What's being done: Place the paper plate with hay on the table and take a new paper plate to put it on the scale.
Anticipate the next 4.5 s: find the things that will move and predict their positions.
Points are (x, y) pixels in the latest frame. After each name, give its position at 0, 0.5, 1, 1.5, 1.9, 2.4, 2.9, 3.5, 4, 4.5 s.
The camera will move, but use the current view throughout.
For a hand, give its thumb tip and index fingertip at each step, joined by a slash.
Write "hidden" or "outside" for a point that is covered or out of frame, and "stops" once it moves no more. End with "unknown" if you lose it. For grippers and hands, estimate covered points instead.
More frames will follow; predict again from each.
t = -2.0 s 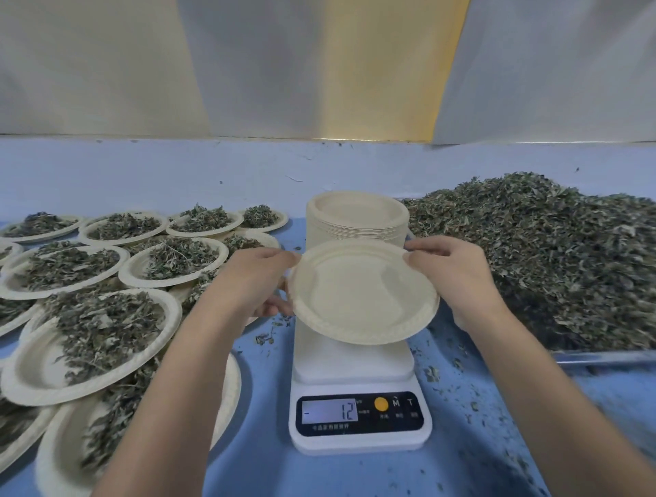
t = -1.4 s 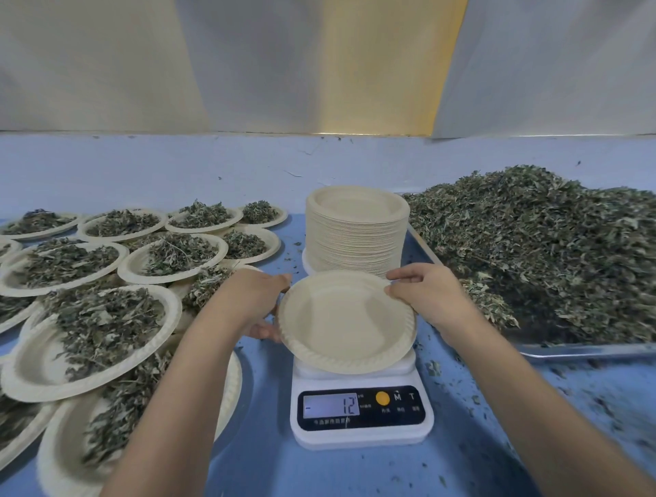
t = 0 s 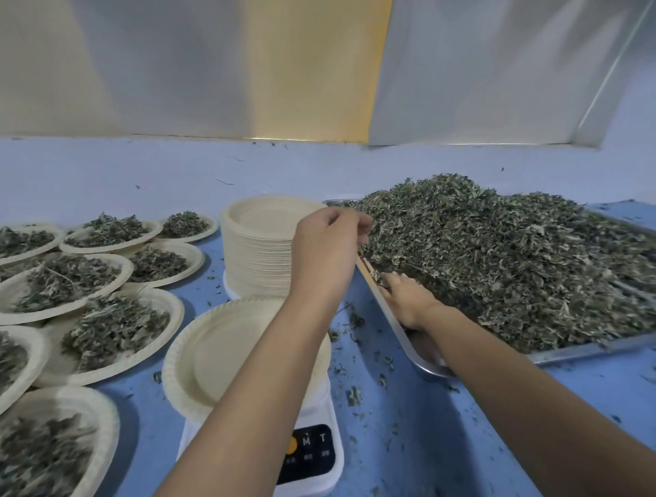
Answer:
handful of dried green hay: hidden hidden hidden hidden hidden (399, 279) (390, 234) (239, 294) (238, 348) (243, 344)
left hand: (352, 214)/(378, 219) (372, 181)/(390, 192) (358, 192)/(380, 199) (357, 197)/(380, 204) (351, 208)/(373, 213) (347, 216)/(371, 221) (319, 235)/(336, 236) (190, 243)/(219, 238) (184, 248)/(210, 239) (184, 249)/(207, 238)
right hand: (375, 285)/(382, 271) (379, 258)/(388, 235) (381, 263)/(378, 254) (371, 271)/(369, 261) (367, 271)/(362, 266) (392, 260)/(390, 271) (386, 204)/(374, 208) (225, 252)/(225, 273) (210, 305)/(218, 325) (218, 273)/(209, 285)

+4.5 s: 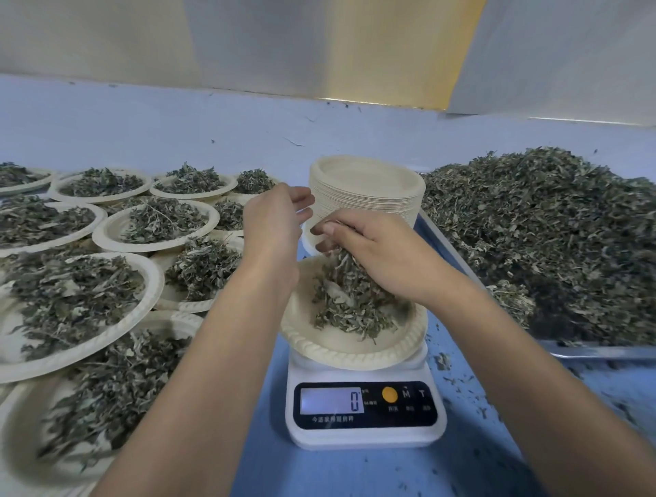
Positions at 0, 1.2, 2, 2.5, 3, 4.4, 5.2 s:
small clump of dried green hay: hidden (348, 218) (308, 223) (316, 226) (335, 227) (325, 212) (330, 219)
left hand: (290, 196)/(312, 187) (346, 187)/(373, 186) (303, 200)/(313, 194) (312, 204)/(322, 198) (326, 213)/(332, 194) (314, 213)/(325, 203) (327, 177)/(338, 191)
right hand: (324, 222)/(310, 235) (352, 187)/(327, 175) (361, 183)/(333, 197) (340, 205)/(334, 182) (343, 219)/(331, 209) (355, 186)/(350, 188) (343, 205)/(342, 213)

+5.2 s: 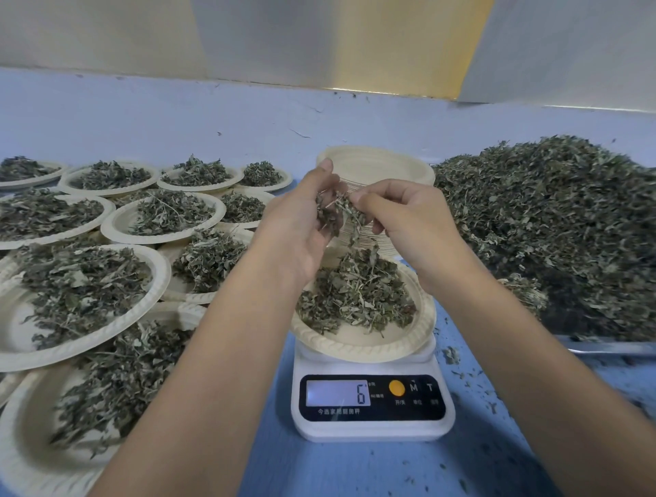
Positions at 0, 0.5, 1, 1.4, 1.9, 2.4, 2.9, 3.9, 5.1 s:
beige paper plate: (361, 304) (361, 304) (361, 304) (361, 304) (361, 304) (361, 304) (361, 304) (361, 304) (338, 282)
handful of dried green hay: (358, 292) (358, 292) (358, 292) (358, 292) (358, 292) (358, 292) (358, 292) (358, 292) (335, 271)
small clump of dried green hay: (336, 210) (314, 206) (320, 209) (325, 209) (446, 189) (543, 265) hidden hidden hidden
left hand: (333, 167)/(345, 181) (307, 180)/(333, 178) (321, 183)/(344, 183) (332, 186)/(349, 177) (454, 169)/(482, 152) (554, 233)/(575, 225) (565, 215)/(546, 220) (364, 161)/(390, 152) (284, 238)/(290, 221)
right hand: (350, 195)/(349, 203) (341, 205)/(341, 229) (343, 203)/(348, 222) (341, 198)/(341, 198) (467, 166)/(473, 149) (552, 233)/(538, 230) (554, 261)/(555, 223) (442, 213)/(426, 197) (395, 238)/(376, 215)

